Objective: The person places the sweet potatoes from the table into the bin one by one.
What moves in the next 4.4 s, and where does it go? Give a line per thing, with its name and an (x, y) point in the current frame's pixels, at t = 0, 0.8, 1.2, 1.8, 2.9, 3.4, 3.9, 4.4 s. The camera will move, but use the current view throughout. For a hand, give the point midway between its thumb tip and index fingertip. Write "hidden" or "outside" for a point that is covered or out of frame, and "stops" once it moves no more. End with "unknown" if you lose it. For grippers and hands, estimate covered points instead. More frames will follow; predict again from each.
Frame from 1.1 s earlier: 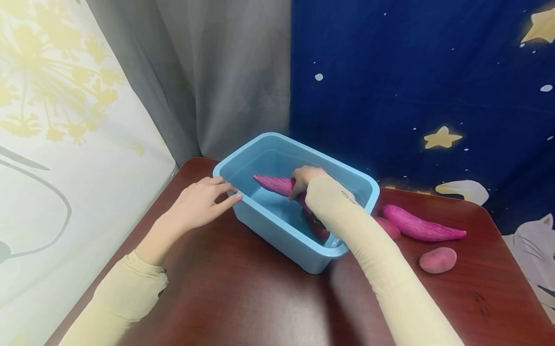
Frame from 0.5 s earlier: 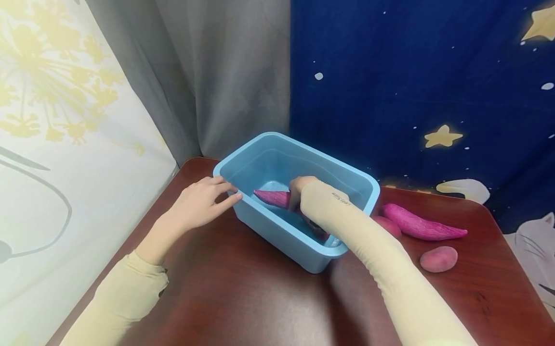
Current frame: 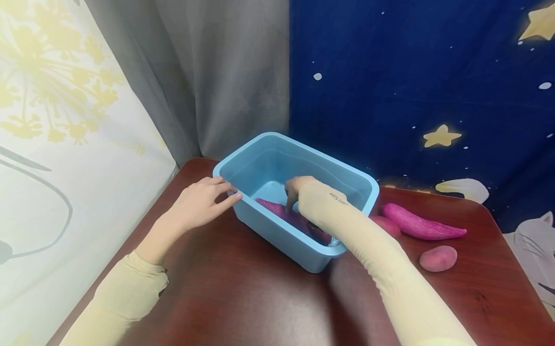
right hand: (281, 206) (275, 192) (276, 187) (280, 181) (291, 180) (301, 178) (315, 175) (329, 170)

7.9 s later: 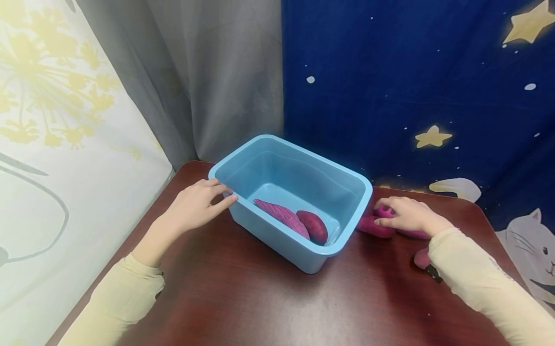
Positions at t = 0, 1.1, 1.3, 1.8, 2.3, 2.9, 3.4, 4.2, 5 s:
smooth oval red sweet potato: (376, 227) (376, 227) (376, 227) (373, 224) (371, 226) (372, 227) (374, 228) (378, 231) (389, 234)
right hand: (371, 215) (365, 221) (362, 223) (363, 224) (361, 227) (364, 228) (366, 227) (372, 233) (384, 237)

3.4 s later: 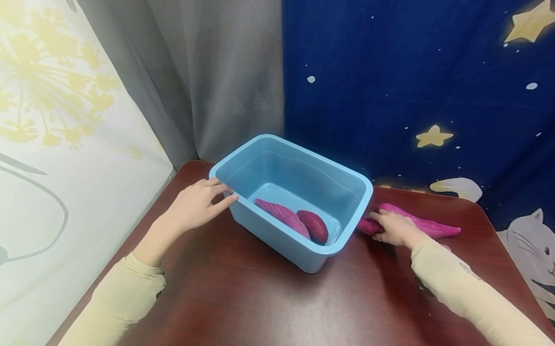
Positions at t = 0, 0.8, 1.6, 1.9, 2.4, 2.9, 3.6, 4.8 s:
smooth oval red sweet potato: (375, 228) (379, 231) (390, 234) (394, 233) (401, 232) (406, 230) (409, 219) (399, 193)
right hand: (367, 227) (373, 233) (385, 237) (390, 236) (397, 235) (402, 233) (405, 221) (395, 195)

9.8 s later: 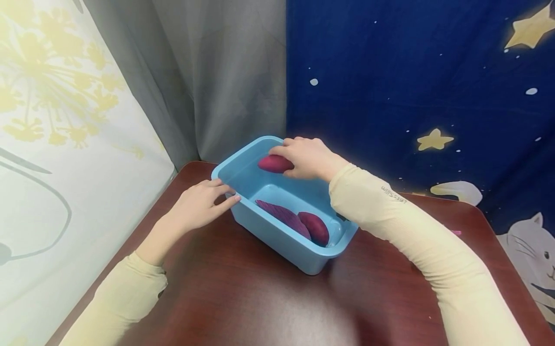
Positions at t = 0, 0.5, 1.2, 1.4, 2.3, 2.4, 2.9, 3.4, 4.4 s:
smooth oval red sweet potato: (279, 163) (274, 167) (270, 177) (271, 180) (278, 201) (279, 202) (280, 203) (288, 198) (288, 198)
right hand: (271, 166) (265, 169) (261, 179) (263, 184) (272, 205) (273, 207) (271, 201) (268, 192) (270, 176)

